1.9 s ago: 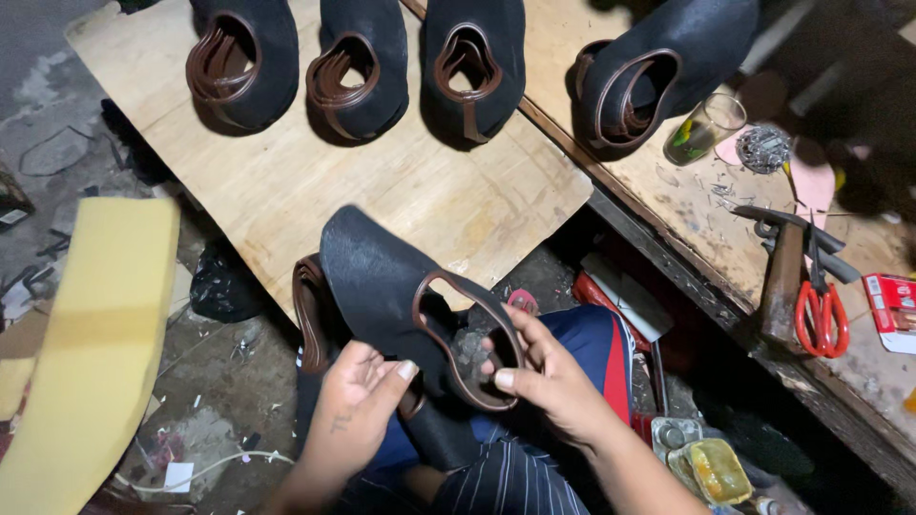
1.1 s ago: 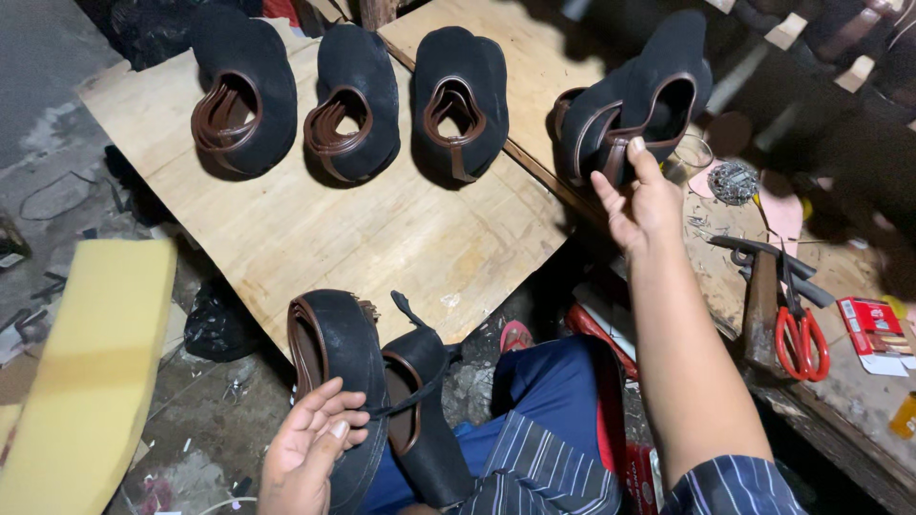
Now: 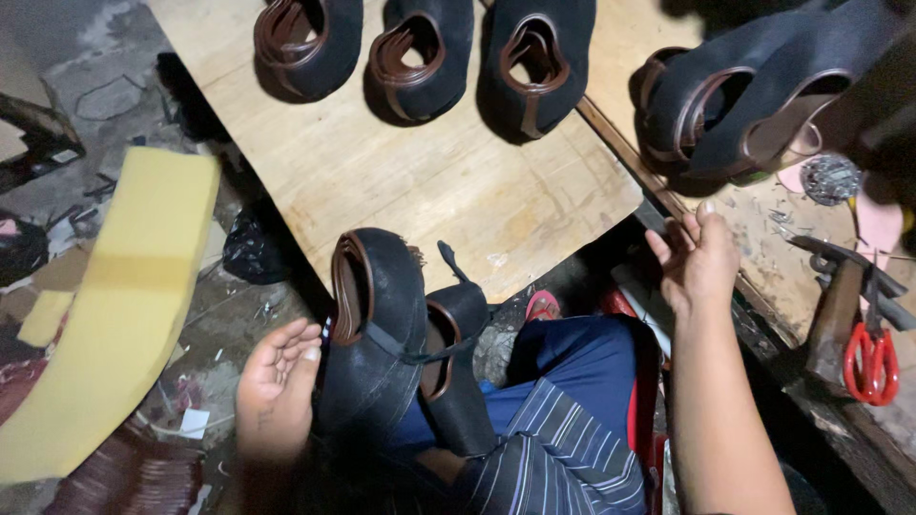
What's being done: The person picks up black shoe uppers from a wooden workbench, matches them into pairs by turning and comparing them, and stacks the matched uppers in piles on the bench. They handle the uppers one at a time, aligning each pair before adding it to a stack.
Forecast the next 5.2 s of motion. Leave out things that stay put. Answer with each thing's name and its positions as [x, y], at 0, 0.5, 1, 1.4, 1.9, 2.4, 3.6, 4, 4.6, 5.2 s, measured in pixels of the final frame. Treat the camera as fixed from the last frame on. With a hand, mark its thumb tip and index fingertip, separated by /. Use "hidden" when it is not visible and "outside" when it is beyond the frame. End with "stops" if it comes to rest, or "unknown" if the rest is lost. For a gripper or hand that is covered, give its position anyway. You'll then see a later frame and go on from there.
black shoe upper with brown trim: [458, 365] [459, 367] [629, 276] [767, 265] [786, 299] [714, 313] [501, 434] [473, 379] [465, 381] [451, 343]
thick stack of black shoe uppers: [372, 329] [383, 326] [393, 321] [414, 336] [403, 286] stops
black tie strip: [437, 348] [437, 348] [511, 259] [599, 303] [613, 361] [596, 418] [236, 422] stops
left hand: [314, 352]/[306, 323] [386, 388]/[335, 333] [396, 388]/[361, 335] [408, 391]/[367, 322] [514, 397]/[506, 311] [536, 509]/outside [432, 445]/[397, 329] [424, 328]/[422, 309] [424, 330]/[425, 317] [402, 311]/[403, 291]
right hand: [705, 200]/[695, 204] [477, 378]/[481, 349] [673, 281]/[693, 249] [812, 324]/[832, 305] [865, 363]/[893, 342] [786, 337]/[802, 316] [573, 378]/[554, 313] [581, 333]/[500, 307] [537, 333]/[531, 327] [570, 347]/[545, 297]

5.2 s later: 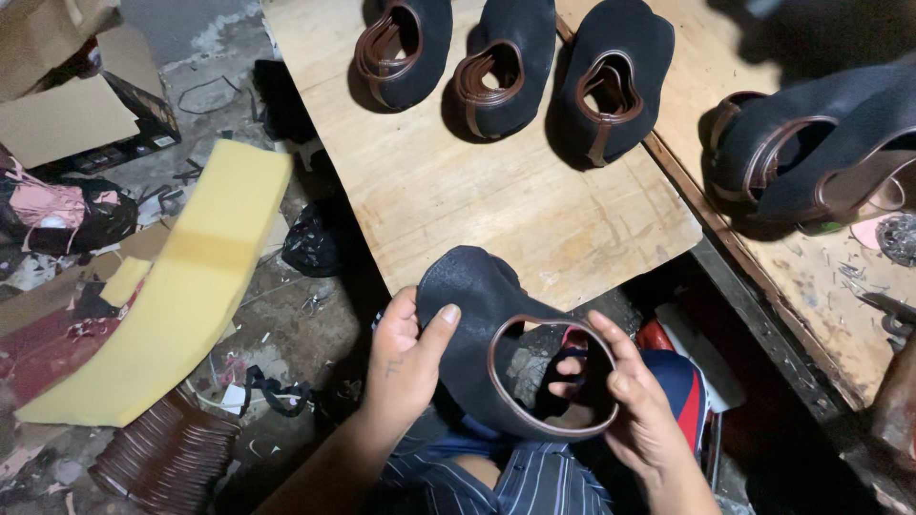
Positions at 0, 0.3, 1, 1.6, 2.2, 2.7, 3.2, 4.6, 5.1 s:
black shoe upper with brown trim: [508, 343] [541, 326] [537, 328] [528, 315] [549, 330] [545, 330] [600, 347] [569, 359] [570, 378]
thick stack of black shoe uppers: [472, 283] [472, 283] [472, 283] [472, 283] [472, 283] [472, 283] [494, 339] [495, 293] [495, 293]
left hand: [453, 313]/[456, 294] [470, 322]/[474, 295] [479, 297]/[486, 269] [489, 291]/[514, 269] [463, 280]/[546, 282] [470, 287]/[469, 267] [496, 314]/[470, 259] [483, 323]/[485, 296] [492, 412]/[488, 317]
right hand: [613, 373]/[591, 321] [643, 357]/[657, 291] [654, 335]/[608, 313] [621, 369]/[579, 339] [593, 391]/[587, 339] [572, 442]/[633, 342] [601, 425]/[604, 383] [665, 389]/[646, 353] [658, 392]/[639, 362]

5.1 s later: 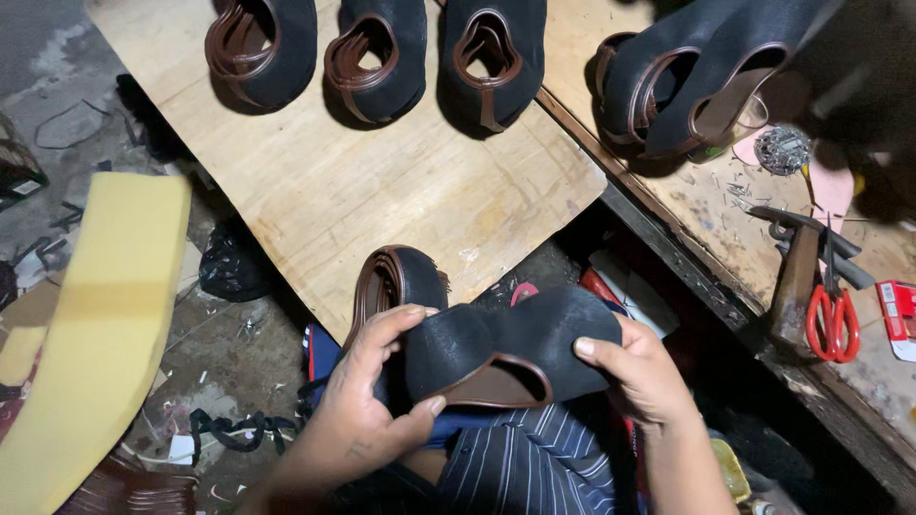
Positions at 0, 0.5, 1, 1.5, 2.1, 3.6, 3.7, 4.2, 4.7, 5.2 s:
black shoe upper with brown trim: [508, 348] [522, 323] [510, 324] [497, 332] [483, 276] [287, 329] [272, 332] [273, 310] [330, 294] [309, 310]
stack of black shoe uppers: [491, 57] [491, 57] [491, 57] [491, 57] [491, 57] [494, 33] [497, 39] [474, 92] [422, 261] [398, 272]
left hand: [435, 402]/[410, 309] [436, 384]/[399, 299] [423, 377]/[378, 290] [402, 364]/[368, 286] [449, 362]/[393, 285] [325, 411]/[355, 331] [333, 409]/[360, 333] [358, 368]/[355, 312] [405, 351]/[420, 291] [392, 365]/[422, 315]
right hand: [593, 341]/[573, 316] [629, 332]/[611, 297] [629, 327]/[609, 297] [644, 336]/[609, 296] [492, 417]/[486, 358] [463, 135]/[480, 73] [466, 137]/[487, 90] [495, 213]/[493, 165] [495, 406]/[473, 346] [472, 378]/[494, 314]

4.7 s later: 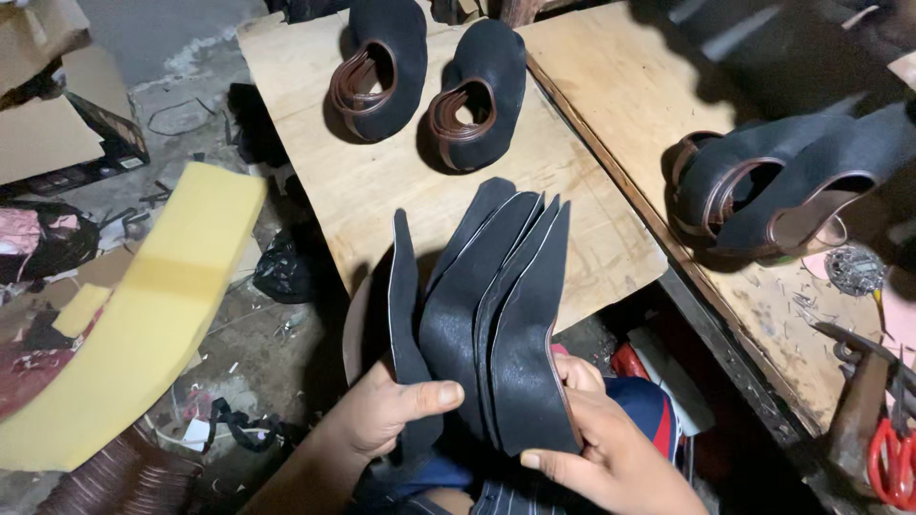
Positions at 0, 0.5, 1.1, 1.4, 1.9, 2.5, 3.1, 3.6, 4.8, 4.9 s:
black shoe upper with brown trim: [394, 322] [370, 332] [379, 351] [380, 348] [397, 345] [397, 350] [417, 312] [422, 295] [535, 258] [530, 265]
stack of black shoe uppers: [498, 315] [467, 316] [466, 330] [473, 330] [496, 340] [515, 345] [572, 134] [587, 136] [555, 151] [555, 151]
left hand: [453, 393]/[474, 336] [435, 403]/[469, 359] [426, 421]/[488, 391] [436, 408]/[475, 358] [466, 402]/[486, 326] [463, 390]/[489, 356] [431, 391]/[458, 366] [433, 363]/[445, 322] [408, 385]/[428, 335] [393, 399]/[403, 355]
right hand: [528, 468]/[515, 401] [504, 432]/[537, 373] [511, 437]/[544, 416] [516, 435]/[546, 405] [526, 455]/[525, 387] [534, 474]/[527, 397] [550, 195]/[570, 161] [589, 228]/[602, 184] [595, 364]/[601, 333] [576, 346]/[584, 311]

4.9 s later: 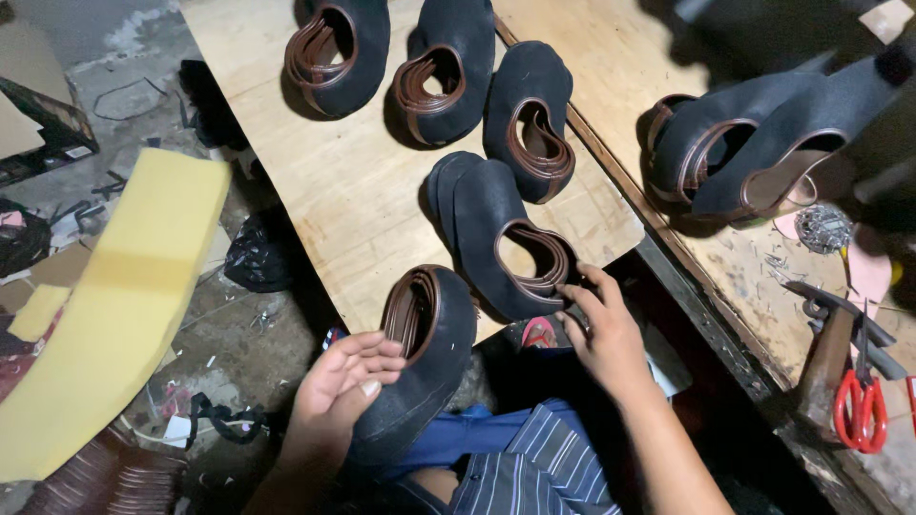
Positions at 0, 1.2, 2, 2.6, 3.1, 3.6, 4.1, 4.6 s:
black shoe upper with brown trim: [784, 146] [784, 146] [784, 146] [784, 146] [784, 146] [784, 146] [784, 146] [767, 127]
thick stack of black shoe uppers: [418, 351] [416, 355] [440, 359] [492, 394] [419, 325] [394, 221] [370, 206] [370, 206]
stack of black shoe uppers: [528, 122] [530, 93] stops
left hand: [376, 384]/[384, 339] [365, 401]/[362, 379] [402, 381]/[431, 384] [458, 482]/[441, 411] [417, 390]/[439, 344] [351, 315]/[348, 295] [337, 342]/[332, 328] [345, 340]/[337, 326]
right hand: [557, 318]/[564, 284] [529, 174]/[544, 125] [468, 370]/[464, 331] [486, 451]/[466, 428] [460, 433]/[474, 350] [433, 301]/[402, 271] [584, 216]/[634, 176] [695, 173]/[712, 159]

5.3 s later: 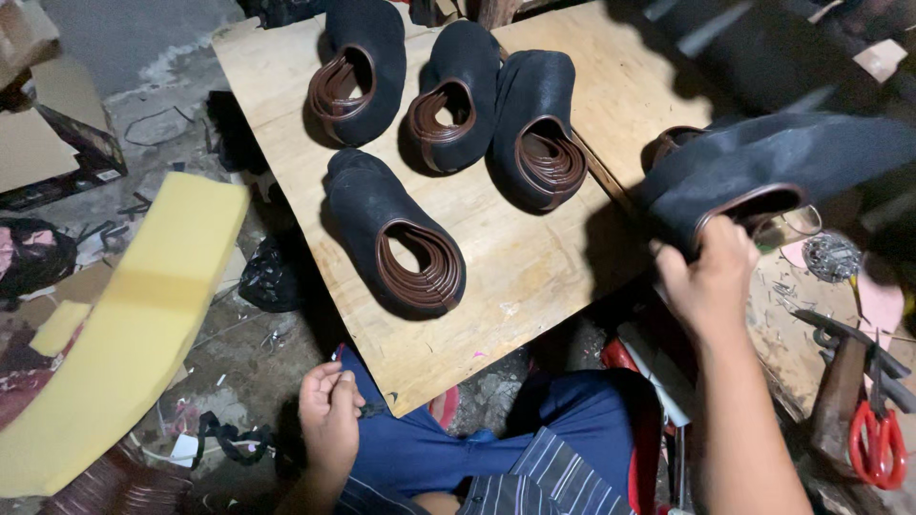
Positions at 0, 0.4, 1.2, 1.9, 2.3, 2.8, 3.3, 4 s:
black shoe upper with brown trim: [766, 179] [515, 367] [537, 368] [605, 245] [534, 255] stops
loose stack of black shoe uppers: [708, 164] [454, 334] [449, 332] [418, 332] [444, 339] [431, 320] [438, 320] [493, 353]
black shoe upper with brown trim: hidden hidden hidden [438, 354] [464, 368] [507, 380] [648, 344] [600, 433]
left hand: [356, 365]/[349, 350] [469, 401]/[496, 365] [455, 371]/[502, 358] [422, 376]/[470, 374] [437, 392]/[484, 381] [469, 406]/[468, 348] [444, 398]/[464, 360] [473, 392]/[516, 380]
right hand: [653, 249]/[675, 227] [521, 501]/[508, 448] [512, 458]/[523, 412] [571, 354]/[588, 336] [530, 330]/[543, 301] [496, 463]/[509, 438] [616, 418]/[638, 404] [566, 493]/[570, 458]

